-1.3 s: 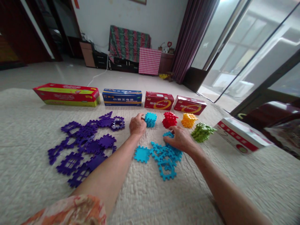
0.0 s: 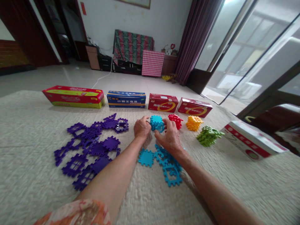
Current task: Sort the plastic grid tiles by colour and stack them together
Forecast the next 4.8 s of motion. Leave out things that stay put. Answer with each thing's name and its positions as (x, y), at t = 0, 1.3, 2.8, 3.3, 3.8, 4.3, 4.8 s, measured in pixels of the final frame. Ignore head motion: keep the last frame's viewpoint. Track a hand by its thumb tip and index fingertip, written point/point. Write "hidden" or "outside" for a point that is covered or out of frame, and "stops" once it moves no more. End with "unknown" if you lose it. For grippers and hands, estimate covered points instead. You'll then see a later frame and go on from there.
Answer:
light blue grid tile: hidden (179, 153) (159, 130) stops
left hand: (145, 122)/(149, 117) (145, 122)/(149, 118) (142, 121)/(145, 115) (151, 129)/(150, 135) (154, 131)/(152, 136) (153, 129)/(151, 134) (145, 128)/(147, 133)
right hand: (157, 130)/(161, 121) (174, 143)/(171, 137) (163, 135)/(165, 124) (164, 135)/(164, 128) (164, 135)/(164, 128) (166, 132)/(164, 128) (183, 139)/(178, 138)

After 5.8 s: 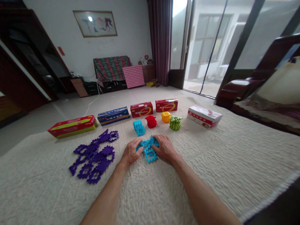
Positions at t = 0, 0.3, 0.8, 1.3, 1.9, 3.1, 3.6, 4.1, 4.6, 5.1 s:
light blue patterned tile: hidden hidden hidden hidden hidden (145, 144) (148, 140) (142, 133) (140, 131) (140, 130)
left hand: (142, 147)/(144, 140) (142, 147)/(144, 141) (139, 144)/(143, 141) (139, 145)/(143, 141) (141, 147)/(145, 138) (140, 150)/(145, 137) (132, 136)/(133, 131) (130, 133)/(134, 129) (131, 133)/(134, 128) (133, 134)/(134, 127)
right hand: (153, 145)/(152, 138) (153, 145)/(151, 138) (153, 144)/(151, 136) (158, 146)/(154, 138) (151, 143)/(149, 136) (149, 147)/(147, 139) (150, 143)/(149, 137) (144, 137)/(142, 129) (144, 135)/(140, 127) (146, 134)/(143, 126)

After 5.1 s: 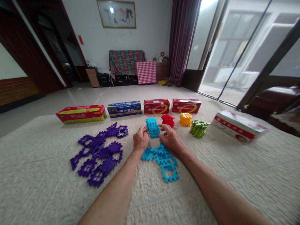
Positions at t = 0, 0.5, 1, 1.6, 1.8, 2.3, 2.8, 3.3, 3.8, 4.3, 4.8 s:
light blue patterned tile: (154, 130) (154, 130) (156, 133) (157, 135) (158, 135) (159, 136) (159, 136) (158, 135) (158, 133) (155, 128) (154, 127)
left hand: (145, 133)/(146, 125) (149, 133)/(148, 126) (151, 133)/(151, 128) (149, 133)/(152, 130) (150, 134)/(154, 130) (152, 136)/(155, 132) (152, 138)/(155, 131) (151, 138)/(154, 130) (154, 135)/(155, 128) (152, 133)/(151, 123) (151, 132)/(150, 123)
right hand: (160, 135)/(158, 126) (159, 134)/(158, 125) (161, 132)/(159, 130) (161, 140)/(158, 131) (162, 140)/(158, 133) (162, 136)/(161, 132) (165, 141)/(161, 135) (163, 139)/(160, 134) (160, 135)/(161, 129) (159, 132)/(158, 126) (159, 130)/(158, 124)

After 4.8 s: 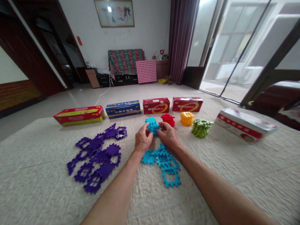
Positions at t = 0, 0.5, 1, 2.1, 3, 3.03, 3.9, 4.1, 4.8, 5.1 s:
solid light blue square tile: (149, 157) (149, 157) (149, 157) (160, 135) (163, 133) (163, 133) (155, 131) stops
left hand: (151, 133)/(149, 123) (151, 132)/(149, 124) (147, 130)/(149, 126) (142, 129)/(145, 126) (144, 130)/(146, 126) stops
right hand: (159, 130)/(158, 124) (160, 130)/(159, 124) (163, 128)/(160, 126) (160, 138)/(158, 138) (166, 137)/(161, 128) (166, 137)/(161, 128) (160, 137)/(154, 127) (161, 137)/(156, 126) (169, 155)/(163, 148) (167, 149)/(166, 146)

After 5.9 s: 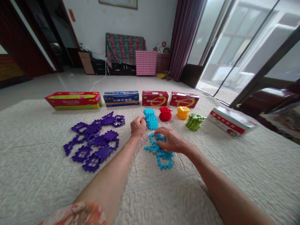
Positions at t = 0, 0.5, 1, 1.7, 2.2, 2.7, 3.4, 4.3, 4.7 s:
light blue square frame tile: (166, 151) (166, 151) (166, 151) (166, 151) (166, 151) (166, 151) (166, 153) (168, 144) (175, 140)
light blue square frame tile: (155, 139) (156, 139) (153, 124) stops
right hand: (160, 141)/(154, 135) (159, 142)/(155, 137) (158, 130)/(154, 121) (159, 127)/(158, 119) (159, 126)/(158, 118) (162, 125)/(161, 120) (174, 158)/(163, 150) (173, 141)/(168, 141) (177, 144)/(173, 135)

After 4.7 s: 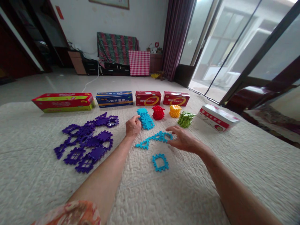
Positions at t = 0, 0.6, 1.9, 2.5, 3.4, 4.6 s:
light blue square frame tile: (160, 162) (160, 162) (160, 162) (160, 162) (159, 162) (148, 125)
light blue square frame tile: (168, 137) (169, 139) (150, 124) (150, 123) (148, 123) hidden
right hand: (169, 140)/(165, 132) (170, 144)/(164, 136) (149, 128)/(153, 119) (148, 128)/(152, 118) (164, 165)/(156, 155) (155, 125)/(150, 125)

